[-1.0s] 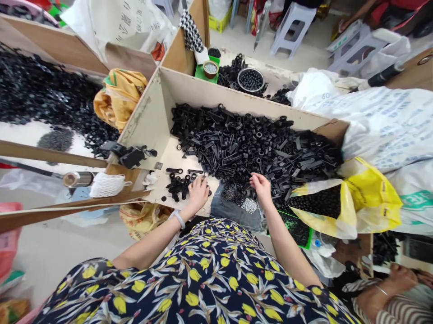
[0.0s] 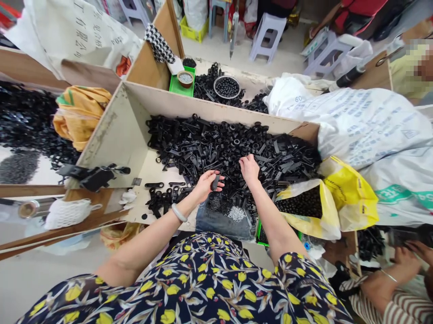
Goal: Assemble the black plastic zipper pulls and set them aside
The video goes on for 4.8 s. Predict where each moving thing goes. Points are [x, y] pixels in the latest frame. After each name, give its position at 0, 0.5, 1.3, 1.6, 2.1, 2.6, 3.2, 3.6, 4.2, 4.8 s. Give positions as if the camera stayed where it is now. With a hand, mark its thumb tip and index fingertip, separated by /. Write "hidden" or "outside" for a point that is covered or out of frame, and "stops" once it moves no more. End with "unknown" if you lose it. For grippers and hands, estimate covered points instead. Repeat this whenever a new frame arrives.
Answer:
black plastic zipper pull: [216, 181] [219, 189] [215, 196] [189, 206] hidden hidden hidden hidden hidden hidden
black plastic zipper pull: hidden hidden hidden hidden hidden [214, 165] [213, 185] [213, 192] [211, 198] [208, 201]
left hand: [218, 172]/[219, 173] [223, 183]/[227, 180] [215, 198]/[220, 192] [190, 202]/[193, 198] [209, 172]/[209, 166] [218, 170]/[218, 165] [222, 190]/[218, 186] [215, 200]/[221, 188] [211, 201]/[217, 194] [208, 203]/[212, 199]
right hand: [241, 159]/[240, 160] [226, 185]/[225, 174] [220, 198]/[215, 189] [203, 195]/[204, 188] [231, 157]/[234, 158] [240, 154]/[242, 161] [225, 184]/[226, 175] [223, 193]/[215, 184] [219, 201]/[216, 200] [211, 205]/[209, 197]

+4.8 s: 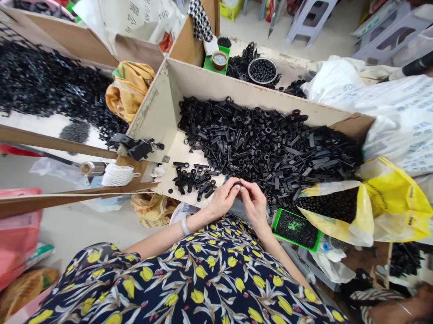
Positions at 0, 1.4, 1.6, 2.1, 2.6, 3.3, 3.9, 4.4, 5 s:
black plastic zipper pull: [238, 184] [219, 175] [199, 177] hidden hidden hidden hidden hidden hidden
black plastic zipper pull: hidden hidden hidden hidden [239, 159] [244, 177] [242, 183] [235, 191] [195, 176]
left hand: [239, 185]/[242, 183] [217, 178]/[219, 175] [200, 180]/[201, 175] [240, 159]/[241, 155] [243, 158]/[242, 158] [241, 184]/[248, 174] [247, 187]/[251, 179] [238, 196]/[244, 192] [198, 177]/[199, 172]
right hand: [242, 188]/[239, 181] [232, 177]/[229, 173] [253, 161]/[251, 158] [255, 152]/[256, 150] [266, 153]/[265, 148] [249, 185]/[246, 182] [252, 188]/[249, 183] [241, 197]/[248, 187] [254, 147]/[253, 147]

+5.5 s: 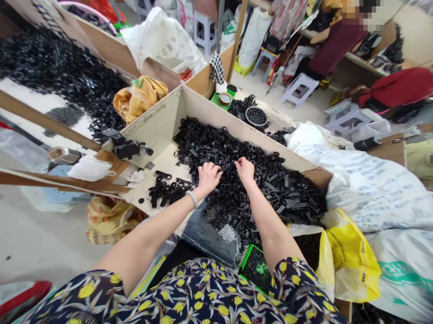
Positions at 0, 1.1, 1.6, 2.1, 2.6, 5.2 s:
black plastic zipper pull: hidden [208, 164] [209, 185] [229, 193] [225, 205] hidden
left hand: [221, 173]/[219, 170] [213, 158]/[212, 157] [217, 175]/[223, 178] [230, 194]/[236, 195] [227, 211]/[232, 204] unknown
right hand: [237, 162]/[239, 162] [233, 169]/[233, 168] [240, 169]/[238, 172] [233, 200]/[232, 189] [231, 212]/[228, 199] [250, 166]/[253, 163]

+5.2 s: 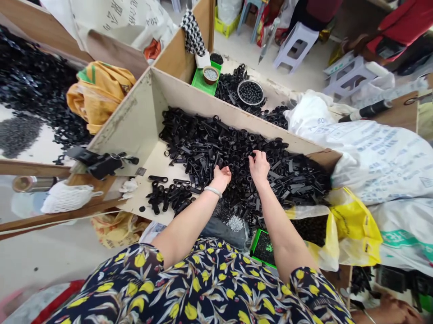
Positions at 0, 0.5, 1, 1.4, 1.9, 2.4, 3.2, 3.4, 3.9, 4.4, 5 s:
black plastic zipper pull: hidden [226, 179] [238, 200] [234, 210] [228, 215] [182, 198] hidden hidden hidden hidden hidden
black plastic zipper pull: hidden hidden hidden hidden hidden hidden hidden [228, 154] [232, 193] [232, 217] [235, 220]
right hand: [251, 157]/[253, 153] [250, 176]/[248, 171] [244, 205]/[245, 196] [244, 217]/[243, 208] [239, 226]/[237, 205] [215, 186]/[214, 179] [232, 168]/[231, 167] [236, 165]/[235, 165] [252, 186]/[250, 182] [244, 209]/[241, 204] [243, 224]/[237, 213]

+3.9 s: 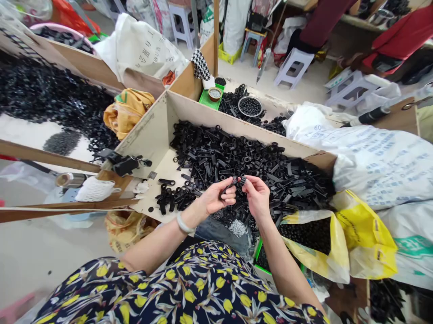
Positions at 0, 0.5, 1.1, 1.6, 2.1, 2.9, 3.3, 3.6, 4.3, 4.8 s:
black plastic zipper pull: [228, 186] [228, 208] [230, 209] [217, 211] [217, 212] [177, 199] hidden hidden hidden hidden
left hand: [233, 177]/[236, 182] [234, 199]/[234, 208] [234, 216]/[238, 212] [221, 211]/[225, 211] [220, 214]/[224, 211] [180, 199]/[181, 198] [184, 194]/[183, 186] [222, 192]/[226, 193] [228, 193]/[232, 194] [233, 208]/[233, 203]
right hand: [245, 180]/[245, 178] [239, 200]/[236, 197] [237, 213]/[232, 203] [223, 214]/[218, 205] [221, 216]/[217, 208] [232, 191]/[230, 189] [226, 182]/[224, 182] [234, 183]/[233, 183] [235, 194]/[233, 192] [236, 207]/[231, 206]

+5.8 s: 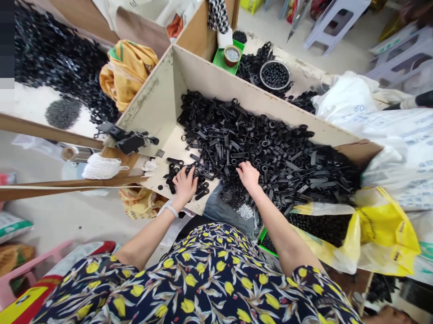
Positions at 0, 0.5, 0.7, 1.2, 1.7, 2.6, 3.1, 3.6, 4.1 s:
black plastic zipper pull: hidden hidden [234, 141] [233, 174] [247, 185] [241, 191] [241, 192] [239, 199] [207, 182]
left hand: [198, 178]/[197, 168] [233, 162]/[236, 160] [234, 145]/[237, 142] [234, 179]/[231, 173] [245, 189]/[244, 177] [245, 188]/[248, 185] [243, 199]/[249, 194] [246, 205]/[250, 196] [209, 184]/[212, 180]
right hand: [239, 168]/[239, 167] [239, 168]/[239, 169] [236, 169]/[237, 170] [258, 172]/[252, 173] [255, 187]/[247, 184] [252, 190]/[245, 183] [249, 195]/[244, 193] [252, 204]/[247, 201] [232, 184]/[229, 180]

